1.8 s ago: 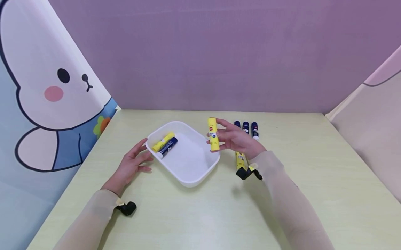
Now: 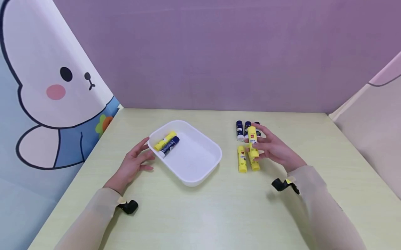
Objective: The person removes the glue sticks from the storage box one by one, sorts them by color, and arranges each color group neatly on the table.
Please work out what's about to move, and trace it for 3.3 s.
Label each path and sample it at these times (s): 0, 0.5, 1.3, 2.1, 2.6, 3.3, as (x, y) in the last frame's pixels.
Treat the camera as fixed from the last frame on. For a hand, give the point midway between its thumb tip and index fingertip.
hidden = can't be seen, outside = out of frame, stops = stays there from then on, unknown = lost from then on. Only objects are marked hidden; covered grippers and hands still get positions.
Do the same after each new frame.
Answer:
yellow glue stick: (253, 142) (263, 147) (266, 156) (263, 158) stops
right hand: (251, 134) (260, 140) (263, 150) (259, 153) (260, 153) (261, 145)

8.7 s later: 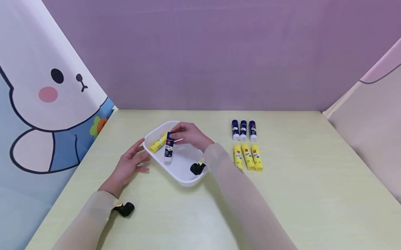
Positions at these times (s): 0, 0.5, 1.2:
dark blue glue stick: (169, 148) (177, 138) (190, 134)
right hand: (169, 135) (177, 125) (193, 122)

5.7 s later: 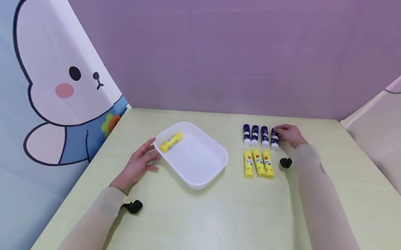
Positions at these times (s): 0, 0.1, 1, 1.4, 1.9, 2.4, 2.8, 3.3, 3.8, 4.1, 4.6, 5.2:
right hand: (274, 129) (274, 129) (278, 126) (279, 123) (266, 124) (250, 131) (236, 136) (219, 138) (202, 144) (193, 144) (184, 141) (179, 131)

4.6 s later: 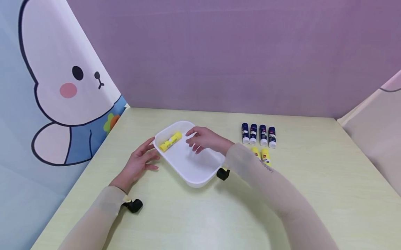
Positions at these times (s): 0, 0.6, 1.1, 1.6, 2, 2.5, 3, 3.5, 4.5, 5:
yellow glue stick: (170, 141) (170, 141) (170, 141) (169, 142) (171, 147) (170, 147) (170, 147) (170, 146) (177, 135) (183, 137)
right hand: (185, 139) (180, 129) (178, 135) (175, 138) (172, 138) (169, 142) (167, 143) (167, 142) (173, 130) (179, 132)

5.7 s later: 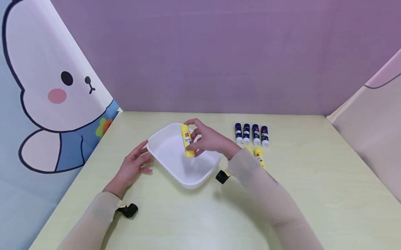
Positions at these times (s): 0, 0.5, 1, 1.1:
yellow glue stick: (187, 141) (204, 142) (222, 146) (226, 147)
right hand: (183, 136) (199, 137) (219, 141) (222, 143)

